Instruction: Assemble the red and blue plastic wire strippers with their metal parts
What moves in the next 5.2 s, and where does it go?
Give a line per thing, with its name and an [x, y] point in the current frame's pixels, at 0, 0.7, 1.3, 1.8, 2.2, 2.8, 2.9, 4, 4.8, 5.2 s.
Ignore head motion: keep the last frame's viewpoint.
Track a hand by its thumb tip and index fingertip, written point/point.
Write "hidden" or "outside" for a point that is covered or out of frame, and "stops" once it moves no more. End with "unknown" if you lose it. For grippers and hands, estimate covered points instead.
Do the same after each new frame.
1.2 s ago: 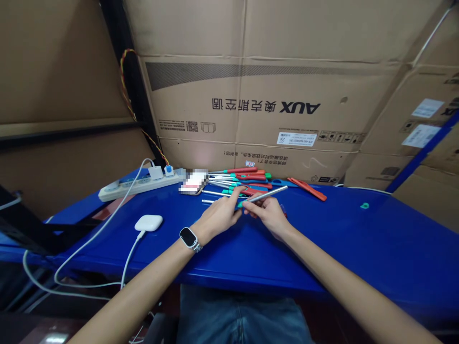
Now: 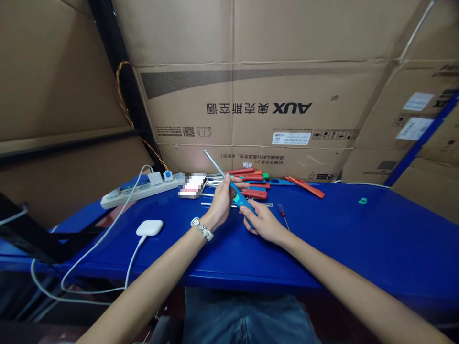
blue long-nozzle lighter: [240, 199] [239, 217] [250, 217] [245, 216] [233, 219] stops
small screwdriver: [283, 216] [286, 218] [288, 221] [270, 215] [264, 211] [249, 203] [242, 199] [239, 187] [255, 186] [256, 186]
left hand: [230, 169]/[241, 179] [232, 207]/[218, 224] [262, 220]/[258, 214] [259, 221]/[255, 215] [253, 209]/[249, 212] [250, 188]/[245, 196] [245, 185]/[241, 190] [231, 188]/[231, 192] [244, 201]/[241, 202] [244, 201]/[240, 203]
right hand: [239, 206]/[240, 212] [250, 218]/[250, 216] [279, 207]/[280, 208] [275, 210]/[282, 212] [279, 212]/[280, 205] [246, 206]/[254, 200] [237, 198]/[244, 193] [238, 189]/[242, 187] [256, 182]/[261, 181] [257, 182]/[261, 182]

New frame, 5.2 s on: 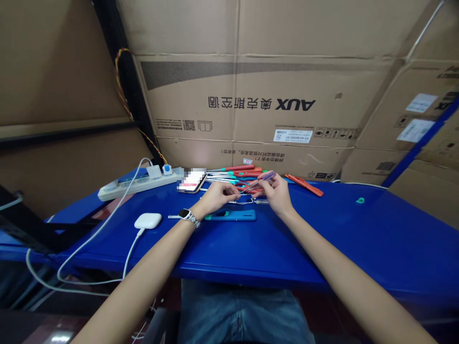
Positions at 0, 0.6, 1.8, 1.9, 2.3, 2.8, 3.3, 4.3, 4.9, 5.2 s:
small screwdriver: [257, 183] [255, 184] [259, 187] [260, 187] [258, 188] [255, 190] [252, 190] [255, 188] [254, 193] [256, 193]
left hand: [243, 197]/[240, 199] [243, 199]/[240, 202] [251, 218]/[249, 210] [251, 218]/[249, 209] [251, 218]/[248, 210] [248, 207]/[247, 203] [269, 175]/[261, 177] [260, 177]/[261, 179] stops
right hand: [257, 178]/[261, 178] [254, 181]/[257, 180] [252, 183]/[257, 187] [252, 183]/[257, 187] [251, 184]/[255, 189] [247, 188]/[253, 191] [243, 189]/[247, 193] [252, 188]/[247, 183] [244, 191]/[251, 188] [248, 190]/[252, 186]

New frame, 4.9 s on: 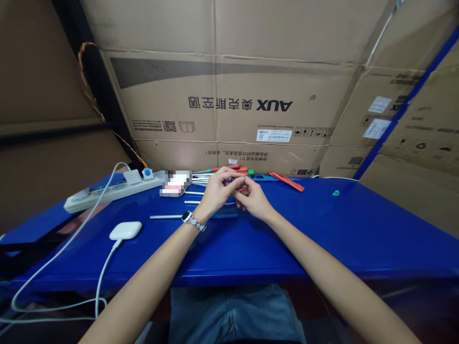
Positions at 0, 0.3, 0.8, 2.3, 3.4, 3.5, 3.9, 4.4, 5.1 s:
left hand: [245, 179]/[243, 180] [244, 179]/[243, 180] [248, 178]/[241, 181] [246, 179]/[249, 181] [236, 217]/[235, 210] stops
right hand: [228, 192]/[235, 188] [232, 190]/[236, 186] [231, 192]/[239, 189] [236, 190]/[234, 189] [240, 178]/[235, 177] [237, 178]/[239, 179] [242, 174]/[236, 178] [235, 176]/[243, 179] [232, 178]/[243, 182]

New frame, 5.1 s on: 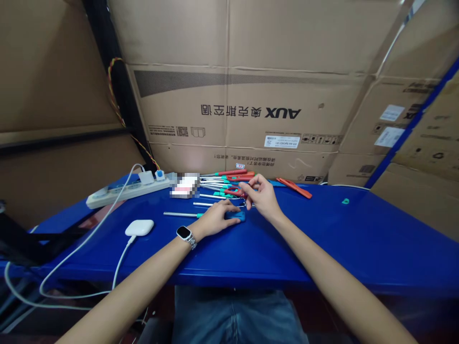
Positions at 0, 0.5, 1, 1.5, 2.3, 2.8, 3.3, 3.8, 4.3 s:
blue long-nozzle lighter: [232, 216] [232, 216] [232, 217] [232, 218] [241, 192] [237, 184] [236, 182] [240, 181] [240, 181]
small screwdriver: [243, 194] [243, 196] [241, 198] [270, 220] [276, 223] stops
left hand: [241, 220]/[242, 212] [241, 221]/[242, 212] [241, 221]/[243, 212] [236, 225]/[238, 210] [228, 189]/[229, 178] [224, 198]/[230, 193] [222, 198]/[225, 194] [221, 197]/[224, 195] [224, 200]/[225, 197]
right hand: [240, 182]/[250, 186] [242, 184]/[244, 188] [234, 196]/[240, 199] [261, 213]/[267, 218] [252, 189]/[249, 184] [240, 189]/[239, 180] [245, 187]/[246, 188] [245, 190]/[245, 189] [238, 198]/[233, 196]

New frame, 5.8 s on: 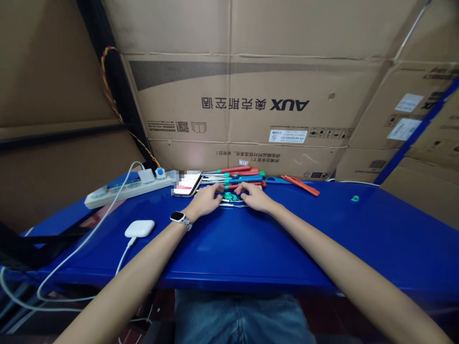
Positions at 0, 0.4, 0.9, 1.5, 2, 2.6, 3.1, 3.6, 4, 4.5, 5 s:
red plastic shell half: [303, 184] [303, 184] [298, 179] [303, 184] [293, 195] [236, 211] [238, 210] [226, 190] [251, 186] [242, 190] [242, 192]
red plastic shell half: [301, 187] [301, 187] [295, 181] [300, 185] [290, 199] [238, 220] [235, 220] [233, 217] [238, 218] [233, 219] [233, 219]
left hand: [219, 196]/[225, 191] [244, 193]/[247, 192] [280, 183]/[280, 184] [290, 186]/[291, 180] [279, 198]/[283, 186] [237, 225]/[239, 207] [232, 209]/[235, 207] [212, 190]/[215, 190] [225, 208]/[226, 213] [235, 202]/[238, 199] [225, 205]/[227, 205]
right hand: [242, 195]/[238, 195] [279, 191]/[271, 189] [299, 188]/[303, 178] [303, 191]/[300, 180] [289, 204]/[283, 192] [243, 211]/[237, 211] [244, 205]/[240, 207] [248, 220]/[247, 214] [258, 191]/[260, 190] [247, 190]/[247, 192] [257, 203]/[253, 201]

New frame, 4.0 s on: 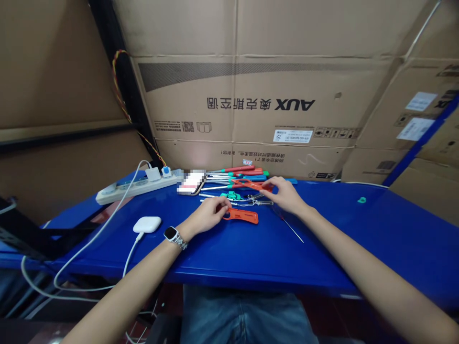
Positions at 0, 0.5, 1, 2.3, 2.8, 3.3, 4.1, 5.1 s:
red plastic shell half: [255, 185] [245, 189] stops
metal tube with inner mechanism: [240, 204] [240, 204] [241, 204] [233, 202] [228, 204] [230, 213] [230, 215] [235, 213]
left hand: [228, 207]/[230, 211] [239, 201]/[242, 198] [229, 203]/[231, 203] [223, 200]/[223, 206] [219, 203]/[219, 210] [227, 225]/[228, 225] [229, 223]/[227, 224] [234, 223]/[231, 225]
right hand: [261, 190]/[263, 190] [251, 190]/[250, 191] [261, 202]/[256, 200] [244, 212]/[245, 210] [239, 214]/[240, 214] [239, 217]/[238, 218] [238, 219]/[239, 225] [245, 214]/[239, 214]

